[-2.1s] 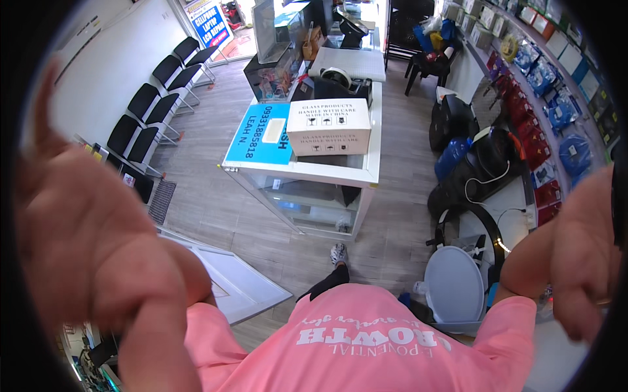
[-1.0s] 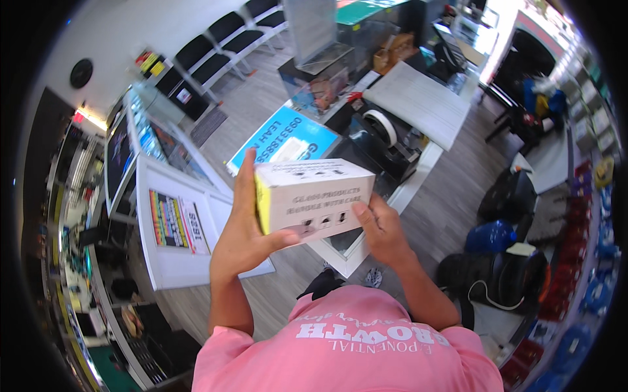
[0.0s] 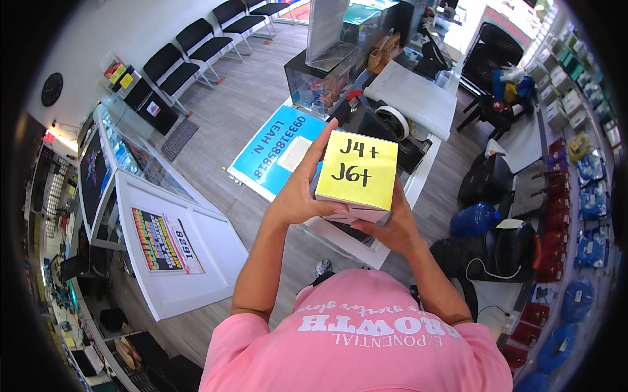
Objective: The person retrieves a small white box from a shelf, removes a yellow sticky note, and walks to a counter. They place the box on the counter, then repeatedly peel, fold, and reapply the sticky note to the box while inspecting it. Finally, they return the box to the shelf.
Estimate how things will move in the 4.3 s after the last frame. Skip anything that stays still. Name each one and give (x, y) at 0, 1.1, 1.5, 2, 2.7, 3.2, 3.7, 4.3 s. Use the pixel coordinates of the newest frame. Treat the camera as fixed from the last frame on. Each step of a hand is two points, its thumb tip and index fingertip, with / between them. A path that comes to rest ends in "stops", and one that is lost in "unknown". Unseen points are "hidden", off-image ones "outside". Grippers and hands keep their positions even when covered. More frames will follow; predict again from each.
white cardboard box with yellow label: (355, 179) (378, 178) (380, 178) (381, 176) stops
left hand: (351, 218)/(328, 122) (351, 192)/(355, 175) (351, 192)/(353, 178) (364, 194)/(371, 169) (361, 187)/(369, 174) (358, 186)/(370, 176) (354, 186)/(369, 175) (354, 188)/(371, 186)
right hand: (354, 227)/(389, 161) (391, 211)/(393, 177) (392, 210)/(392, 177) (400, 206)/(402, 167) (391, 210)/(387, 193) (396, 215)/(389, 197) (396, 217)/(384, 195) (433, 206)/(442, 177)

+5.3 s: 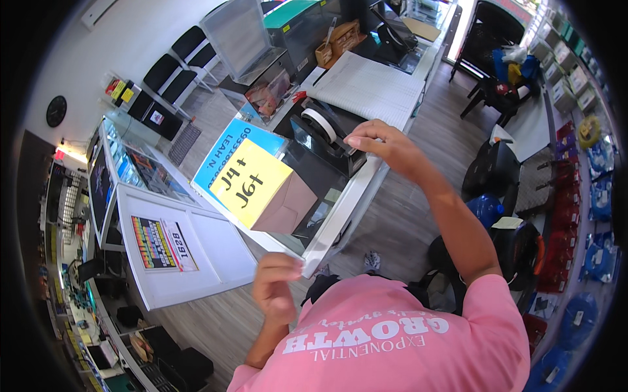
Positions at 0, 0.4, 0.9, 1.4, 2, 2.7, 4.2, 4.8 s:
strip of clear tape: hidden hidden (382, 180) (387, 188) (249, 222) (248, 206) (253, 205) (249, 209)
left hand: (279, 307)/(294, 272) (362, 219)/(369, 213) (347, 161)/(360, 160) (367, 173)/(367, 171) (207, 193)/(209, 194) (219, 182)/(220, 186) (222, 182)/(225, 178) (204, 187)/(244, 171)
right hand: (354, 143)/(353, 142) (345, 135)/(350, 142) (398, 195)/(399, 197) (405, 213)/(407, 212) (295, 246)/(301, 246) (282, 230)/(291, 238) (286, 228)/(294, 236) (290, 233)/(296, 232)

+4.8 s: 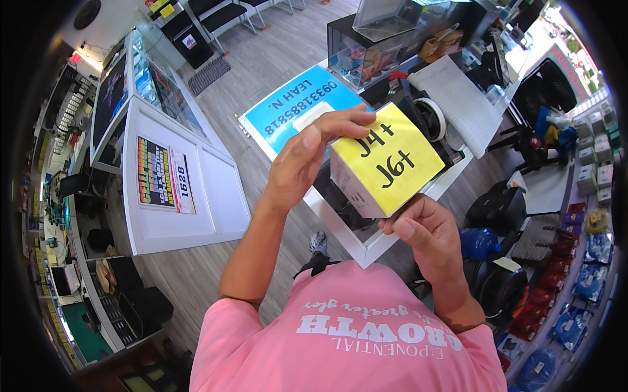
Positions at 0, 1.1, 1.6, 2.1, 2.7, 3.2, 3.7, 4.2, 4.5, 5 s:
white cardboard box with yellow label: (385, 163) (384, 162) (388, 163) (388, 160) (383, 157) (380, 157) (372, 156) (379, 159) (385, 161) (392, 158)
strip of clear tape: (359, 183) (361, 186) (374, 191) (380, 191) (372, 188) (362, 183) (366, 182) (377, 187) (376, 185) (381, 187)
left hand: (312, 134)/(364, 135) (321, 145)/(323, 128) (375, 209)/(362, 146) (373, 203)/(367, 149) (374, 200)/(367, 146) (378, 197)/(371, 149) (348, 202)/(343, 146) (347, 162)/(340, 159) (344, 158)/(330, 153) (342, 158)/(325, 150)
right hand: (399, 225)/(396, 224) (409, 228)/(403, 225) (410, 229)/(411, 227) (423, 234)/(426, 229) (405, 206)/(416, 206) (409, 207)/(419, 216) (460, 186)/(454, 192) (469, 206)/(467, 214) (447, 214)/(446, 223) (429, 215)/(433, 231)

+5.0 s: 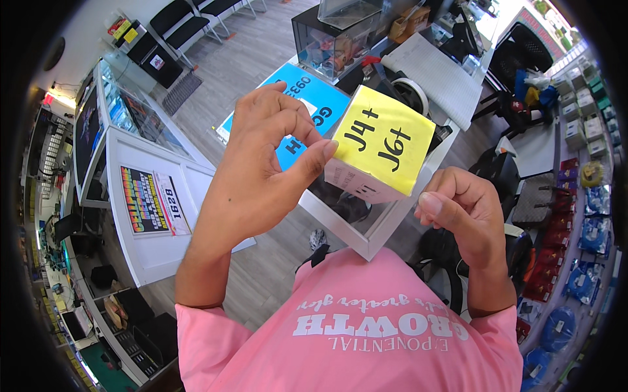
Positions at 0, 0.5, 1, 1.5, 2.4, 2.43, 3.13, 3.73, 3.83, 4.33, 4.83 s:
strip of clear tape: (374, 176) (373, 177) (374, 177) (372, 179) (372, 185) (372, 184) (371, 185) (370, 188) (370, 188) (364, 190) hidden
left hand: (328, 153)/(309, 148) (329, 149)/(306, 142) (326, 148)/(308, 143) (324, 154)/(307, 134) (334, 178)/(365, 175) (334, 178)/(365, 176) (324, 173)/(364, 179) (329, 173)/(369, 177) (329, 174)/(368, 178) (325, 177)/(362, 180) (321, 171)/(350, 173)
right hand: (428, 197)/(434, 213) (426, 201)/(433, 215) (425, 197)/(433, 210) (422, 198)/(430, 210) (419, 204)/(431, 211) (419, 204)/(431, 211) (419, 205)/(432, 214) (418, 204)/(426, 210) (416, 205)/(423, 208) (402, 198)/(404, 204) (377, 206)/(420, 161)

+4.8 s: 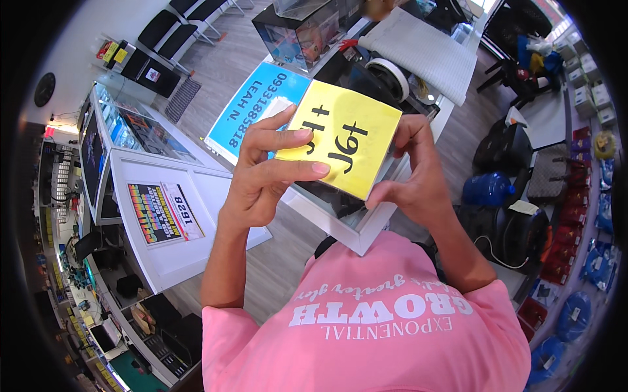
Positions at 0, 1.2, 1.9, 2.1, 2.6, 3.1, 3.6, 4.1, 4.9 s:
white cardboard box with yellow label: (339, 140) (329, 150) (314, 144) (320, 142) (319, 144) (308, 122) stops
strip of clear tape: hidden hidden hidden hidden hidden hidden hidden (443, 148) (389, 200)
left hand: (293, 173)/(318, 173) (342, 189)/(314, 123) (356, 199)/(296, 117) (333, 199)/(284, 106) (324, 200)/(274, 128) (255, 178)/(237, 152) (428, 200)/(425, 180) (420, 127)/(423, 128) (363, 217)/(343, 200)
right hand: (358, 202)/(403, 148) (337, 180)/(371, 90) (313, 181)/(358, 94) (349, 185)/(389, 102) (433, 129)/(440, 101) (415, 136)/(415, 111) (434, 107)/(431, 116) (465, 173)/(465, 175) (437, 209)/(440, 200)

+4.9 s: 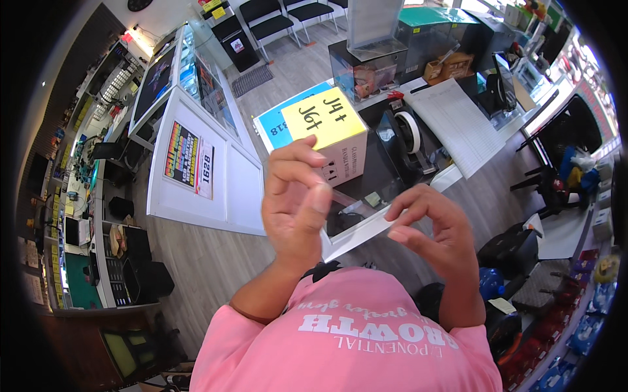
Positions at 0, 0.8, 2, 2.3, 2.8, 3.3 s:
strip of clear tape: (353, 203) (309, 146) (311, 146) (312, 147) stops
left hand: (324, 196)/(319, 182) (311, 98)/(315, 101) (280, 125)/(281, 131) (287, 126)/(282, 132) stops
right hand: (394, 235)/(401, 230) (313, 187)/(312, 186) (340, 162)/(356, 184) (342, 159)/(353, 178) (339, 162)/(349, 179) (338, 165)/(348, 182)

